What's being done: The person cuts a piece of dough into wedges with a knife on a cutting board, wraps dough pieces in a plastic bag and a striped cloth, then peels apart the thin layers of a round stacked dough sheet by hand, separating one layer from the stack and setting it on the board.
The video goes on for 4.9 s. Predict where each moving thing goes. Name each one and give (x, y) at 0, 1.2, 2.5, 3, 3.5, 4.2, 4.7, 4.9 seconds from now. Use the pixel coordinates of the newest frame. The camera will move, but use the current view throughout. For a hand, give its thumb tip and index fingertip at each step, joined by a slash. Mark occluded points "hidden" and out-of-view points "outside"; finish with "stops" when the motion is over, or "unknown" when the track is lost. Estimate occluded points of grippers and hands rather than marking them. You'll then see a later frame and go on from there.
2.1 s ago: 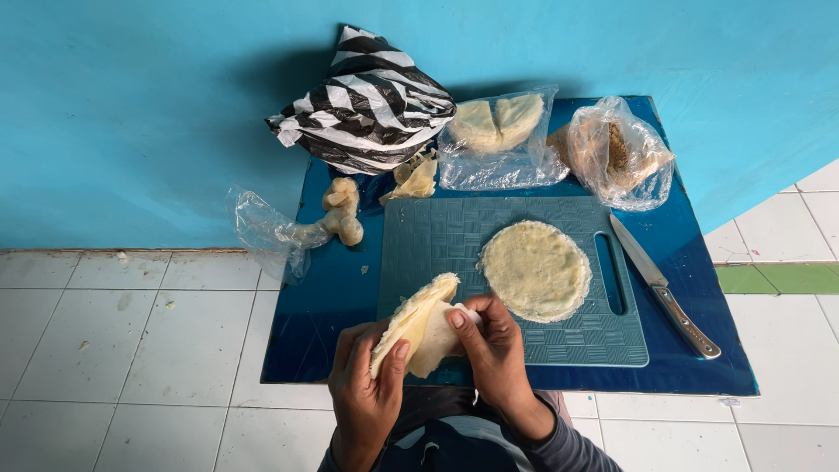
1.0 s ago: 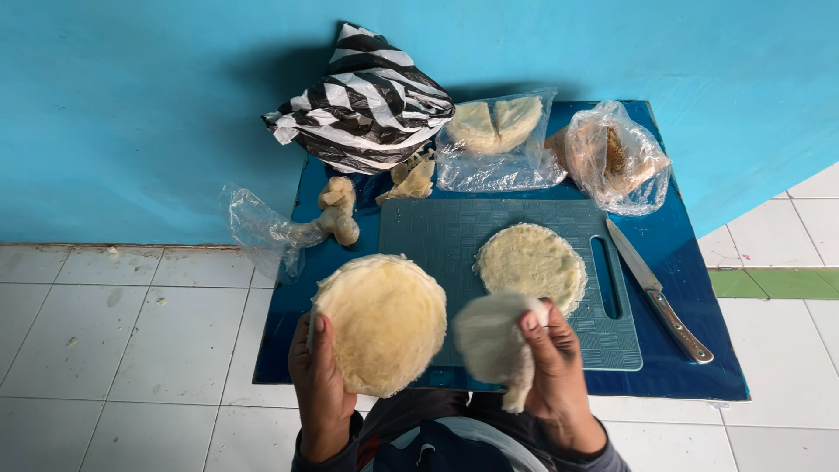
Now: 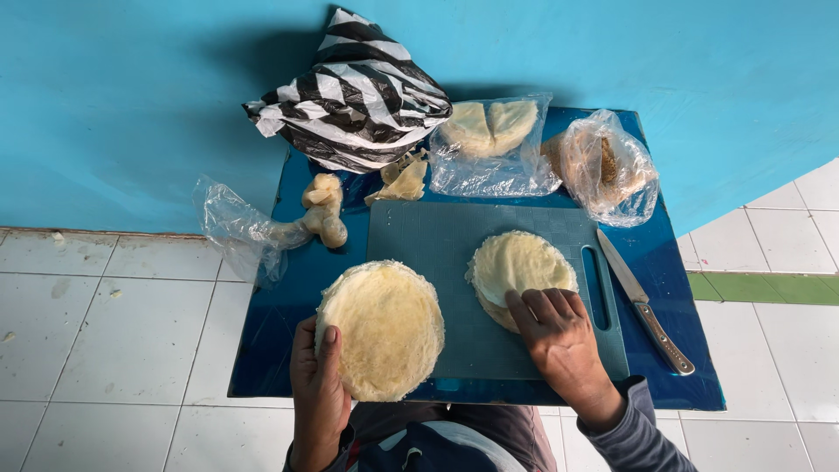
round stack of dough sheets: (380, 329) (404, 330) (414, 331) (416, 328) (417, 329) (425, 345) (421, 354) (416, 349)
left hand: (326, 334)/(334, 316) (376, 362)/(373, 324) (398, 373)/(384, 328) (394, 373)/(385, 326) (408, 376)/(391, 332) (412, 382)/(407, 349) (399, 387)/(398, 356) (410, 405)/(386, 347)
right hand: (523, 320)/(511, 289) (388, 413)/(398, 365) (426, 376)/(418, 377) (416, 393)/(417, 381) (429, 379)/(431, 376) (446, 367)/(452, 365) (441, 359)/(442, 345) (426, 373)/(426, 361)

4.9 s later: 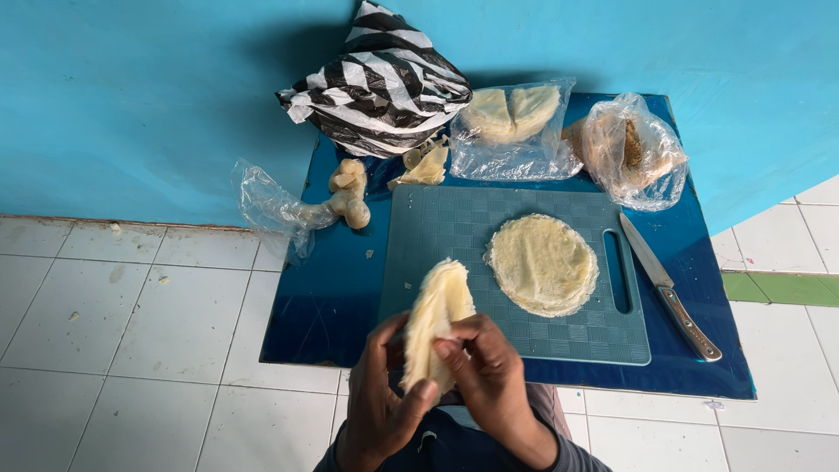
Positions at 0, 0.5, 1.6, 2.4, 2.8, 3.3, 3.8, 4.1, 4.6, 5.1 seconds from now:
round stack of dough sheets: (434, 325) (427, 329) (440, 330) (434, 328) (421, 335) (409, 357) (402, 342) (391, 309) (405, 307) (409, 311)
thin round dough sheet: hidden (440, 355) (448, 364) (445, 357) (449, 353) (451, 361) (470, 351) (491, 326) (672, 252) (543, 250)
left hand: (426, 375)/(404, 322) (419, 344)/(405, 317) (433, 356)/(431, 333) (425, 349)/(418, 327) (410, 343)/(403, 326) (397, 335)/(393, 325) (362, 317)/(374, 312) (338, 294)/(356, 285) (352, 301)/(364, 294) (356, 306)/(368, 298)
right hand: (443, 349)/(443, 338) (453, 347)/(448, 340) (438, 363)/(450, 354) (449, 354)/(455, 335) (466, 333)/(466, 324) (471, 343)/(464, 341) (496, 330)/(489, 321) (547, 306)/(535, 304) (684, 241)/(678, 227) (538, 295)/(529, 270)

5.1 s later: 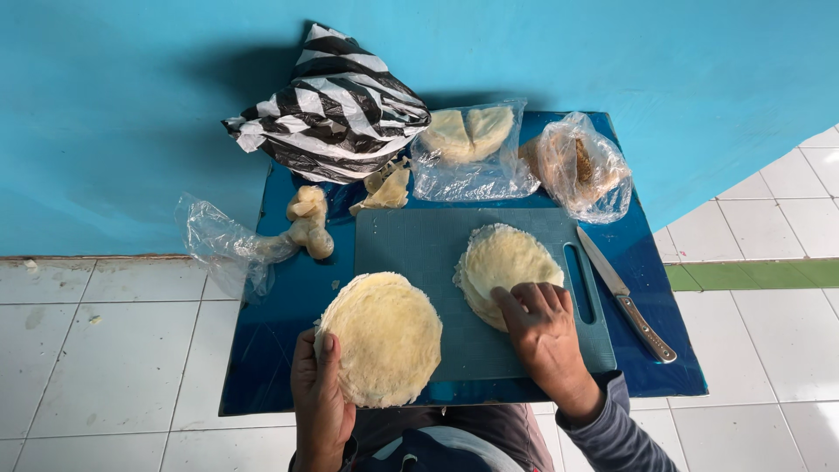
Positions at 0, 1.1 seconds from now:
round stack of dough sheets: (380, 338) (403, 335)
left hand: (324, 339)/(336, 329) (367, 370)/(375, 328)
right hand: (508, 312)/(498, 288) (399, 401)/(406, 379)

